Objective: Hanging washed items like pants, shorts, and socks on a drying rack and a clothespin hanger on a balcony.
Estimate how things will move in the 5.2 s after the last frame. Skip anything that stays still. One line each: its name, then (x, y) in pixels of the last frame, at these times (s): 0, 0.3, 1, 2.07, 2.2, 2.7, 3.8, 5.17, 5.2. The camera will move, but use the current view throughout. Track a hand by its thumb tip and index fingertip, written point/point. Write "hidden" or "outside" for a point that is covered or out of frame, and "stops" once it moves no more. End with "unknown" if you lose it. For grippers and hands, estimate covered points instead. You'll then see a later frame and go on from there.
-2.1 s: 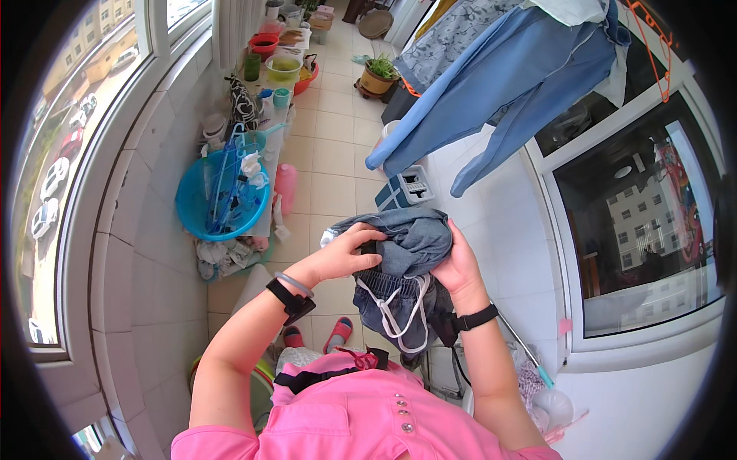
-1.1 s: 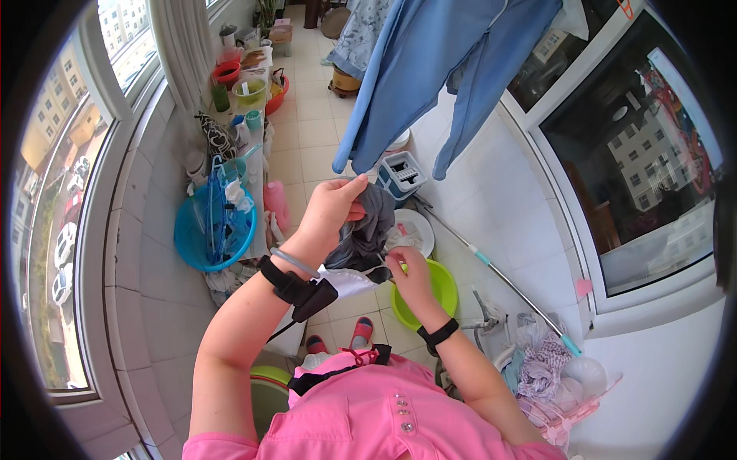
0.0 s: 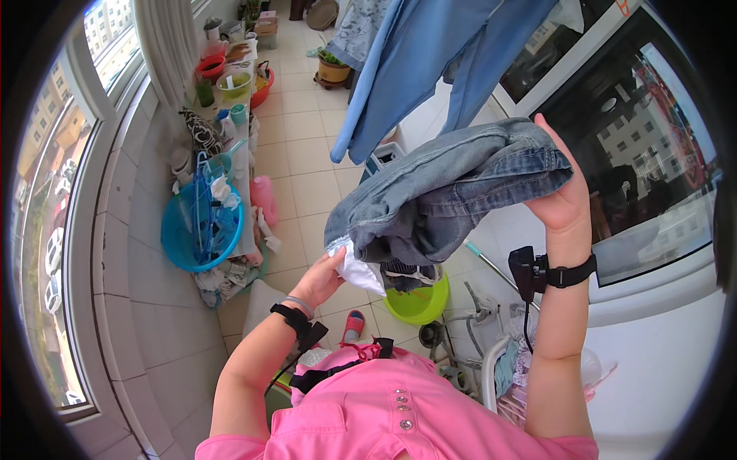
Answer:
grey-blue denim pants with white drawstring: (432, 201) (418, 213) (395, 240) (380, 235) (382, 238) (373, 246) (399, 248) (386, 226) (395, 228)
left hand: (339, 248)/(349, 249) (342, 189)/(357, 188) (373, 249)/(341, 215) (408, 218)/(418, 225) (402, 213)/(411, 221) (333, 190)/(350, 208) (344, 232)/(353, 234) (281, 167)/(302, 164) (280, 162)/(299, 161)
right hand: (542, 123)/(523, 123) (542, 189)/(532, 193) (416, 216)/(412, 215) (387, 269)/(389, 254) (384, 268)/(384, 249) (415, 216)/(411, 220) (472, 197)/(445, 195) (507, 230)/(498, 229) (516, 223)/(508, 220)

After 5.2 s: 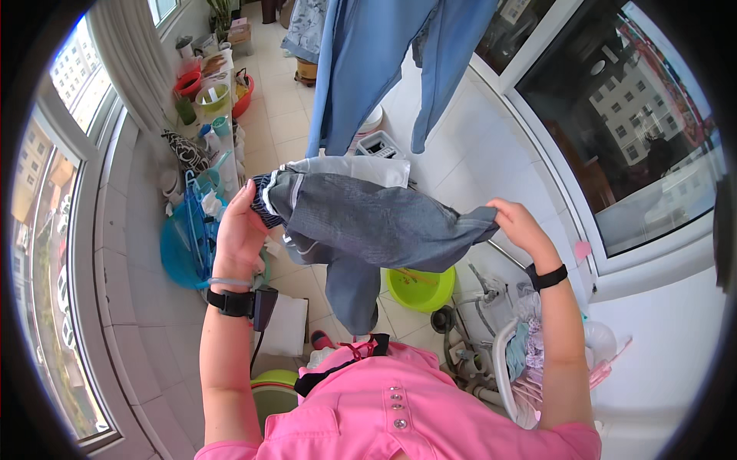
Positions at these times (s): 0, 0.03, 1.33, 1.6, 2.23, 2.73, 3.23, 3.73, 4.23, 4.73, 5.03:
grey-blue denim pants with white drawstring: (363, 224) (371, 225) (371, 268) (391, 255) (379, 242) (377, 241) (407, 184) (391, 238) (391, 256) (427, 206) (452, 221)
left hand: (248, 181)/(269, 175) (245, 178)/(265, 172) (336, 225)/(326, 189) (356, 218)/(356, 200) (339, 218)/(342, 188) (295, 220)/(306, 206) (304, 206)/(318, 185) (322, 164)/(328, 155) (296, 249)/(314, 243) (282, 240)/(297, 228) (298, 195)/(316, 186)
right hand: (496, 210)/(487, 210) (506, 201)/(496, 199) (377, 227)/(380, 217) (423, 218)/(425, 205) (436, 209)/(439, 202) (460, 215)/(459, 197) (465, 237)/(458, 216) (501, 182)/(502, 170) (473, 245)/(459, 234) (443, 255)/(429, 238) (460, 233)/(453, 217)

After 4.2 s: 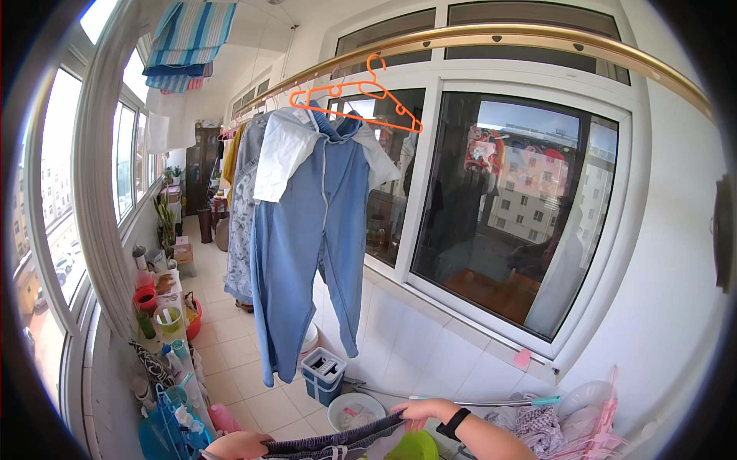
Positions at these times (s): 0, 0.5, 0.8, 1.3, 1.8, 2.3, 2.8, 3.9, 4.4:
grey-blue denim pants with white drawstring: (340, 444) (356, 403) (375, 406) (323, 453) (295, 447) (284, 430) (274, 407) (217, 361) (214, 331)
left hand: (262, 448)/(276, 444) (251, 443)/(260, 435) (254, 412)/(265, 405) (241, 441)/(252, 429) outside (245, 457)/(247, 448) (248, 438)/(246, 430) (214, 395)/(216, 384) (207, 378)/(207, 368)
right hand: (406, 416)/(394, 412) (387, 431)/(371, 424) (389, 412)/(379, 403) (401, 428)/(391, 417) (366, 399)/(364, 379) (333, 384)/(330, 368) (295, 380)/(282, 366) (226, 334)/(220, 327) (229, 302)/(228, 294)

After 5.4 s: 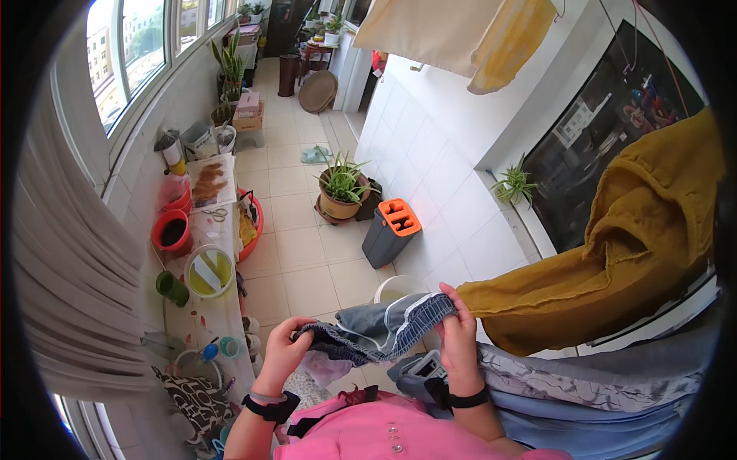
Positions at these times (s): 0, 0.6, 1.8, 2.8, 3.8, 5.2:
grey-blue denim pants with white drawstring: (368, 331) (379, 226) (390, 209) (396, 293) (380, 308) (399, 235)
purple plastic clothes hanger: hidden hidden outside outside (585, 3) (430, 235)
left hand: (308, 333)/(311, 323) (329, 188)/(333, 184) (402, 148)/(406, 154) (605, 92)/(615, 93) (602, 51)/(611, 41) (431, 199)/(422, 215)
right hand: (441, 306)/(441, 286) (455, 251)/(460, 239) (409, 271)/(426, 262) (408, 334)/(416, 337) (393, 354)/(404, 362) (482, 308)/(501, 306)

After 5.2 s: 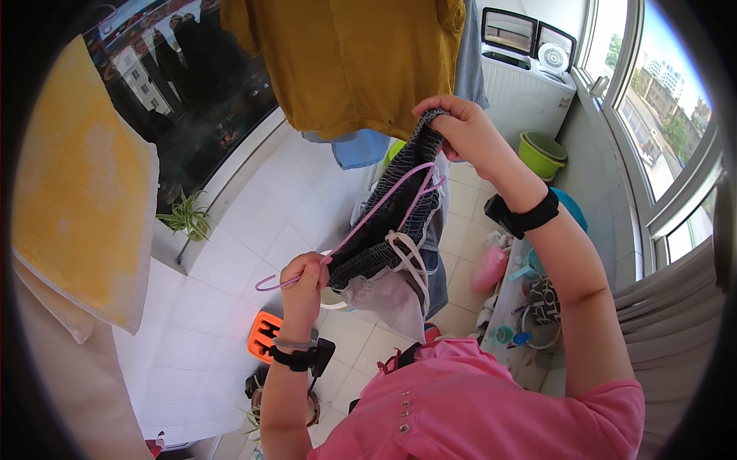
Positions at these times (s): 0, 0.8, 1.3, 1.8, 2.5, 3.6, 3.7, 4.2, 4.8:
grey-blue denim pants with white drawstring: (389, 242) (396, 241) (386, 257) (380, 262) (395, 256) (385, 257) (381, 259) (392, 266) (381, 248)
purple plastic clothes hanger: (359, 224) (358, 215) (366, 235) (367, 215) (379, 210) (388, 206) (388, 207) (388, 218) (352, 213)
left hand: (310, 257)/(325, 260) (336, 229)/(342, 230) (364, 228)/(363, 227) (361, 215)/(359, 210) (308, 250)/(315, 251) (313, 251)/(306, 235) (303, 253)/(297, 236) (334, 255)/(321, 235) (303, 263)/(288, 243)
right hand: (435, 124)/(418, 117) (449, 158)/(440, 158) (421, 190)/(411, 190) (402, 219)/(396, 195) (434, 197)/(440, 183) (443, 205)/(444, 201) (444, 206)/(446, 197) (438, 215)/(441, 205) (459, 201)/(449, 179)

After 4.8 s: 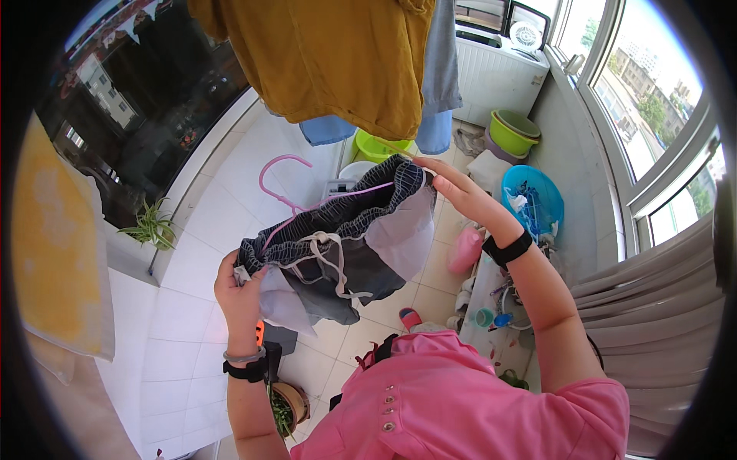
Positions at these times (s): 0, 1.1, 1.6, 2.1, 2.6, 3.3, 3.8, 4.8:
grey-blue denim pants with white drawstring: (343, 247) (427, 199) (454, 148) (451, 108) (426, 83) (421, 58) (416, 48) (422, 28)
purple plastic clothes hanger: (309, 213) (409, 168) (443, 112) (434, 71) (404, 58) (400, 44) (397, 39) (407, 22)
left hand: (265, 268)/(248, 249) (371, 213)/(357, 192) (420, 147)/(408, 134) (419, 97)/(410, 89) (391, 73)/(382, 68) (403, 56)/(393, 53) (398, 47)/(387, 43) (419, 40)/(408, 32)
right hand: (424, 192)/(412, 167) (472, 160)/(475, 149) (522, 193)/(517, 192) (520, 167)/(516, 166) (501, 109)/(497, 108) (490, 75)/(487, 75) (445, 41)/(442, 41) (416, 15)/(412, 17)

